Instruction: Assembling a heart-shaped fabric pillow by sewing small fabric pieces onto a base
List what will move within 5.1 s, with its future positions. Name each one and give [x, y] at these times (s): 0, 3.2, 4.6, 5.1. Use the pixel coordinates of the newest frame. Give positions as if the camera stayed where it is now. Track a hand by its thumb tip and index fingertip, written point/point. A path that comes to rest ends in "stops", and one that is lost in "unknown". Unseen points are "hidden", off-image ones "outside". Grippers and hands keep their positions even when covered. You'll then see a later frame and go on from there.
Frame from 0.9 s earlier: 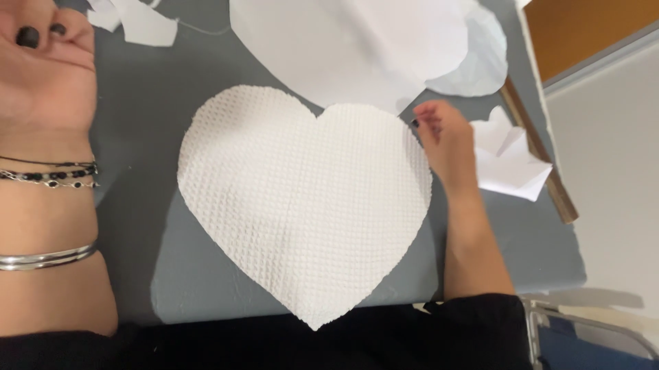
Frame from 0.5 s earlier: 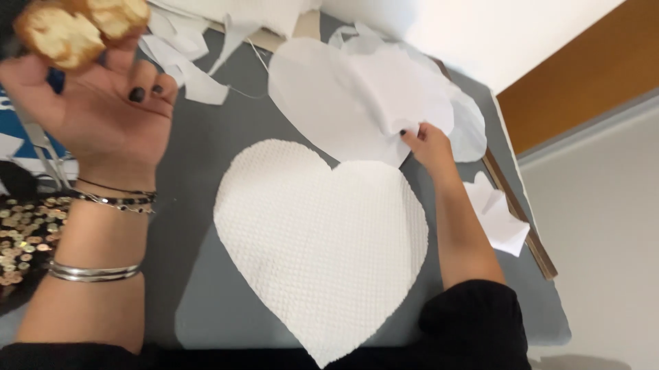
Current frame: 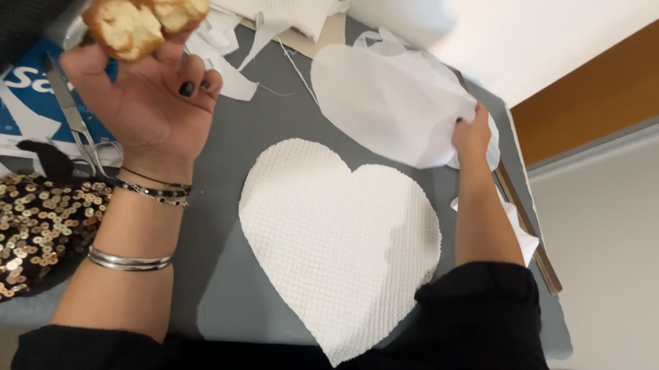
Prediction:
half-eaten doughnut: [142, 23] hidden hidden [181, 35]
thin smooth white heart cutout: [391, 105] [419, 117] stops
right hand: [466, 121]/[476, 103] [436, 189]/[458, 213] [474, 227]/[483, 203] [457, 192]/[465, 190]

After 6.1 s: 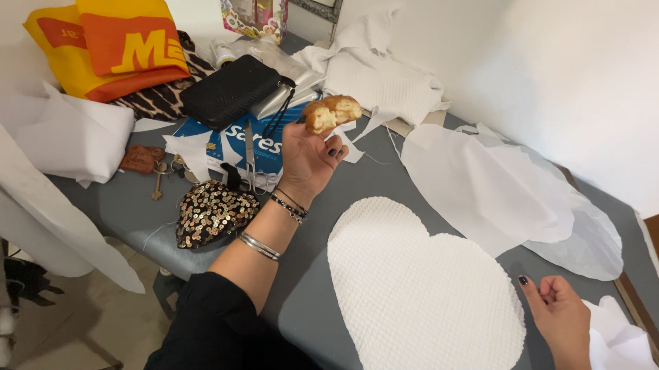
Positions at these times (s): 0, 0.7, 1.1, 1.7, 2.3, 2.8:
half-eaten doughnut: [332, 113] [376, 138] [382, 143] [389, 151] [346, 119] [337, 114]
left hand: [310, 124]/[324, 117] [371, 163]/[356, 121] [377, 170]/[362, 124] [379, 179]/[371, 129] [326, 138]/[340, 115] [313, 119]/[350, 113]

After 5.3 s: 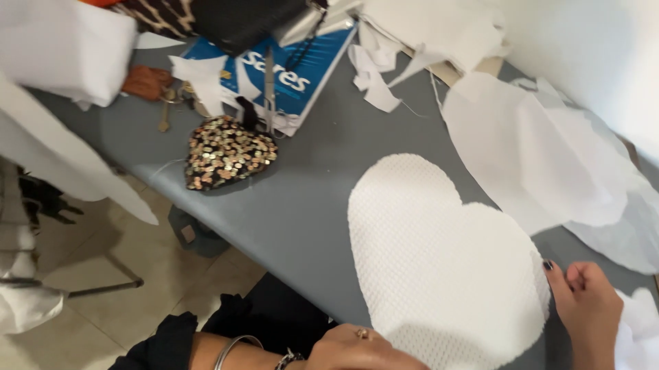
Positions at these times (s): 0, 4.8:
right hand: [552, 269]/[575, 289] [541, 256]/[561, 276]

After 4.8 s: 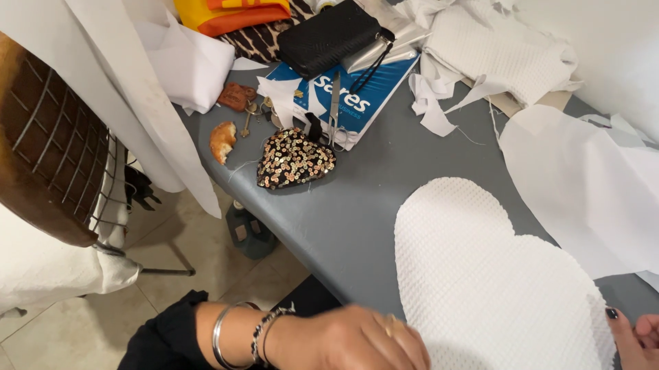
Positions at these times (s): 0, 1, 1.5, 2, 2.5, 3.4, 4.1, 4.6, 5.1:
small white fabric scrap: [281, 99] [293, 91] [462, 105] [547, 258] [549, 273] [553, 280] [560, 278] [567, 276] [568, 269]
right hand: [613, 311]/[638, 338] [617, 314]/[639, 336] [603, 309]/[623, 318] [589, 274]/[582, 240] [553, 271]/[547, 268] [550, 279]/[549, 280] [562, 283]/[560, 276] [563, 284]/[564, 283] [551, 283]/[525, 272]

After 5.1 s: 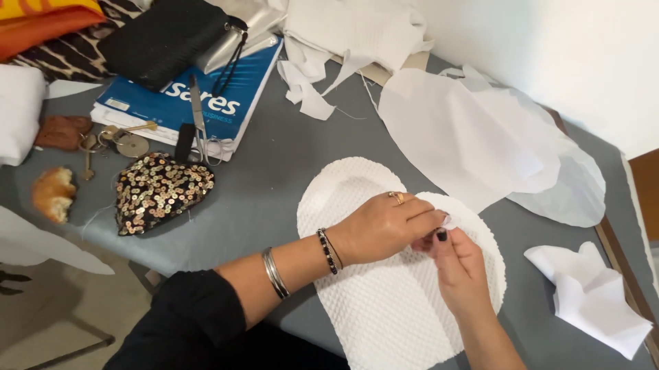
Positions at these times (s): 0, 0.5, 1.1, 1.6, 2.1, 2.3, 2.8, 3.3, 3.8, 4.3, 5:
white waffle-textured fabric heart: [396, 277] [396, 277] [396, 277] [396, 277] [396, 277] [396, 277] [396, 277] [385, 264] [388, 266] [397, 284] [390, 283]
small white fabric scrap: [443, 220] [399, 131] [278, 50] [276, 69] hidden hidden hidden hidden hidden hidden hidden
left hand: [424, 222]/[439, 218] [361, 102]/[362, 106] [273, 54]/[270, 51] [355, 137]/[358, 128] [334, 123]/[314, 124] [321, 116]/[314, 107] [333, 115]/[322, 131] [348, 158]/[360, 132] [370, 148]/[368, 133] [360, 335]/[384, 291] [226, 303]/[187, 338]
right hand: [438, 234]/[418, 230] [463, 217]/[454, 212] [526, 210]/[521, 205] [498, 219]/[498, 203] [510, 200]/[512, 236] [508, 205]/[501, 204] [486, 206]/[493, 227] [443, 208]/[437, 181] [464, 195]/[467, 178] [559, 218]/[554, 200] [540, 208]/[547, 202]

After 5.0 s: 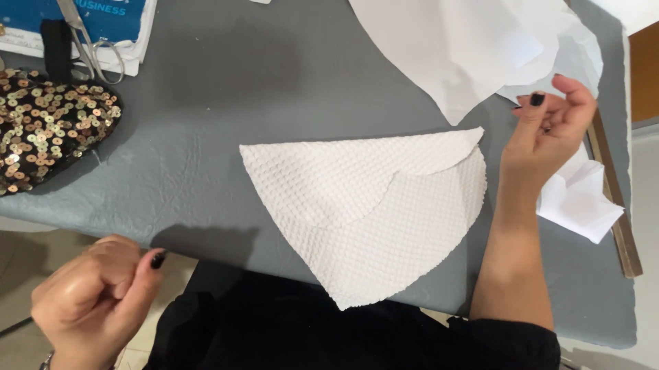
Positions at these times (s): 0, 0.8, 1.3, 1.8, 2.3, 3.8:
white waffle-textured fabric heart: [369, 203] [369, 203] [355, 206] [442, 96] [312, 102] [339, 193]
left hand: [162, 256]/[115, 305] [86, 300]/[149, 276] [240, 239]/[175, 152] [239, 237]/[128, 131] [335, 367]/[392, 368] [248, 99]/[262, 28]
right hand: [544, 96]/[554, 87] [356, 198]/[360, 186] [347, 165]/[335, 137] outside outside [469, 150]/[479, 113]

